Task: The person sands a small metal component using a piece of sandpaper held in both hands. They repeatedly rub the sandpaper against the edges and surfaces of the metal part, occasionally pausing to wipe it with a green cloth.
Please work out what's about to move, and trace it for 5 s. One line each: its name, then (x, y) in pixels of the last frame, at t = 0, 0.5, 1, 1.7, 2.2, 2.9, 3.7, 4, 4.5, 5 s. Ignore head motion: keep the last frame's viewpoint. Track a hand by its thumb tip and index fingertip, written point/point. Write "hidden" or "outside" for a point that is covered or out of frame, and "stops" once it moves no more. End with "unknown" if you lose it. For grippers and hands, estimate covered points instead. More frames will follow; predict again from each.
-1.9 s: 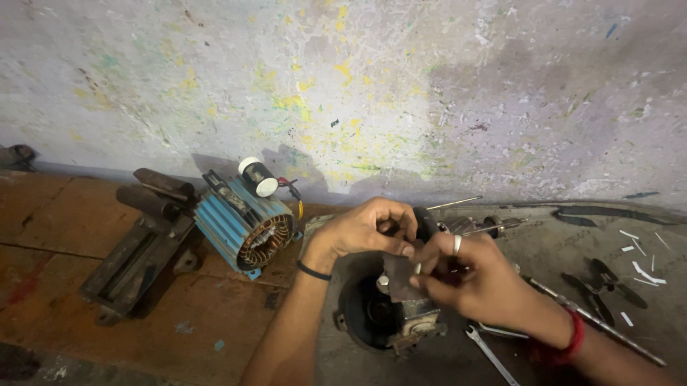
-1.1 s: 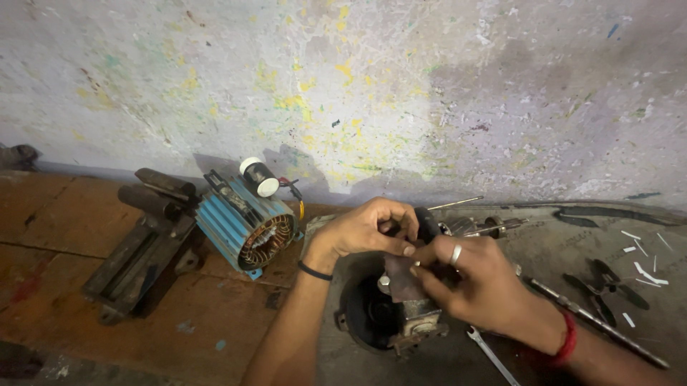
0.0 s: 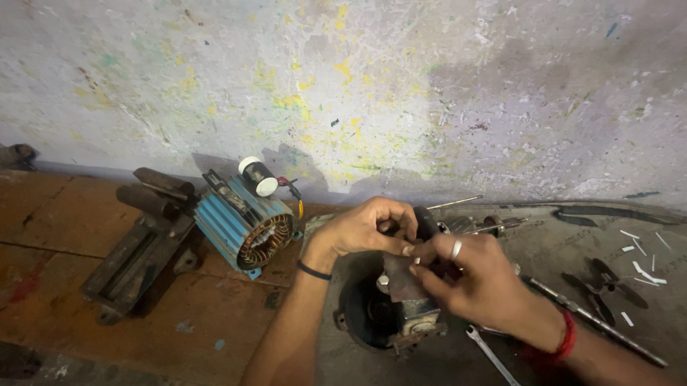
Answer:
small metal bolt: (416, 261) (416, 262) (416, 265) (413, 272) (410, 274) (417, 265) (417, 267) (418, 256) (417, 266) (420, 260)
right hand: (415, 269)/(419, 257) (418, 270)/(418, 259) (416, 275)/(416, 261) (412, 286)/(411, 271) (415, 283)/(405, 267) (421, 271)/(417, 260) (420, 278)/(415, 266) (417, 265)/(417, 253) (418, 274)/(413, 263) (424, 265)/(418, 256)

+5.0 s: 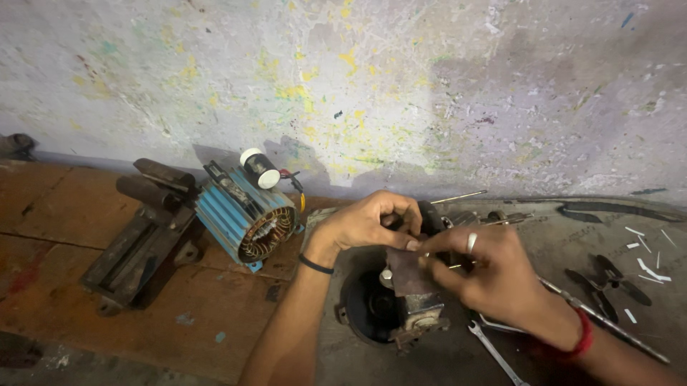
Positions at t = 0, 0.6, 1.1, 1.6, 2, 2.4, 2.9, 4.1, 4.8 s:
sandpaper piece with green backing: (409, 273) (409, 274) (413, 274) (414, 269) (412, 266) (412, 266) (422, 269) (421, 274) (417, 273)
small metal bolt: (426, 255) (425, 259) (422, 253) (449, 227) (431, 220) (409, 218) (435, 237) hidden hidden
left hand: (415, 252)/(416, 238) (416, 251)/(414, 238) (415, 250)/(417, 237) (415, 250)/(415, 238) (414, 232)/(424, 219) (404, 217)/(406, 219) (403, 260)/(422, 217) (402, 267)/(432, 210) (397, 270)/(431, 214)
right hand: (430, 260)/(425, 252) (429, 265)/(423, 253) (434, 260)/(424, 247) (458, 208)/(460, 215) (452, 210)/(453, 211) (429, 233)/(422, 220) (442, 249)/(424, 239) (418, 252)/(413, 247) (425, 276)/(425, 270)

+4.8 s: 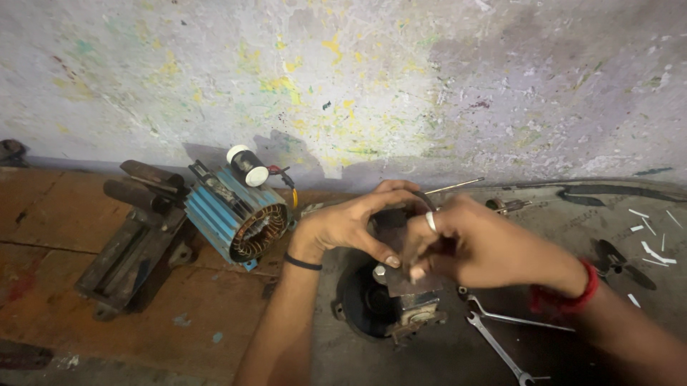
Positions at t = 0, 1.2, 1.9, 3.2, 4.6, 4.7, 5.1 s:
sandpaper piece with green backing: (408, 270) (409, 272) (412, 272) (421, 287) (421, 291) stops
right hand: (415, 275)/(414, 269) (423, 257)/(418, 258) (406, 236)/(404, 226) (418, 250)/(410, 247) (409, 263)/(408, 265) (403, 276)/(403, 273) (405, 271)/(405, 271)

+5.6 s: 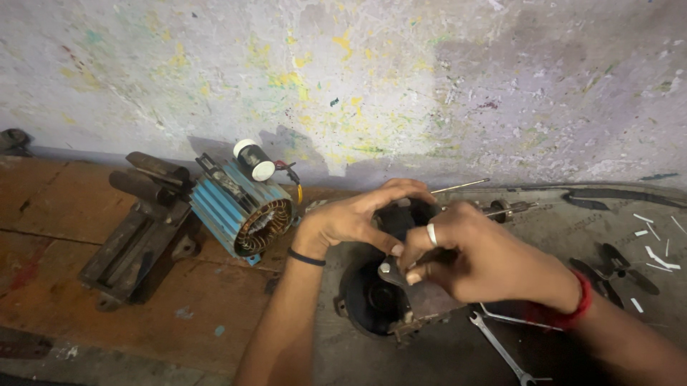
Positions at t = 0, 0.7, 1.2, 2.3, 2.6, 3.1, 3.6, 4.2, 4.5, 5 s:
sandpaper piece with green backing: (426, 292) (425, 289) (429, 268) (422, 210) (328, 303) (337, 352) stops
small metal bolt: hidden hidden (421, 239) (461, 238) (437, 255) (434, 248) (439, 244) stops
left hand: (396, 258)/(429, 205) (396, 256)/(427, 202) (398, 262)/(424, 219) (404, 199)/(402, 203) (337, 257)/(351, 258) (415, 248)/(424, 228) (434, 255)/(442, 235) (433, 250)/(445, 229) (435, 252)/(451, 230) (432, 248)/(451, 233)
right hand: (414, 271)/(412, 273) (410, 280)/(408, 276) (439, 233)/(439, 217) (479, 237)/(492, 223) (447, 251)/(451, 240) (437, 255)/(447, 226) (428, 261)/(440, 243) (432, 262)/(434, 249) (426, 262)/(446, 257) (428, 259)/(435, 250)

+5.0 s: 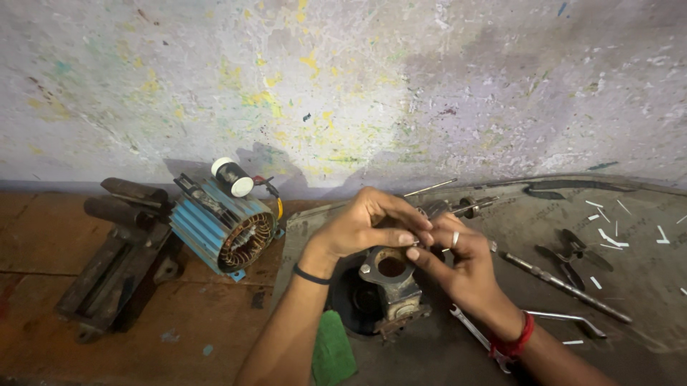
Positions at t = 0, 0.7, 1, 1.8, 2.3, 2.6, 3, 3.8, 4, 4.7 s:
right hand: (408, 253)/(413, 244) (407, 255)/(418, 249) (409, 255)/(420, 251) (409, 253)/(422, 250) (411, 252)/(418, 253) (410, 253)/(431, 262) (409, 255)/(421, 256) (411, 255)/(422, 261) (410, 257)/(425, 258) (417, 259)/(424, 255)

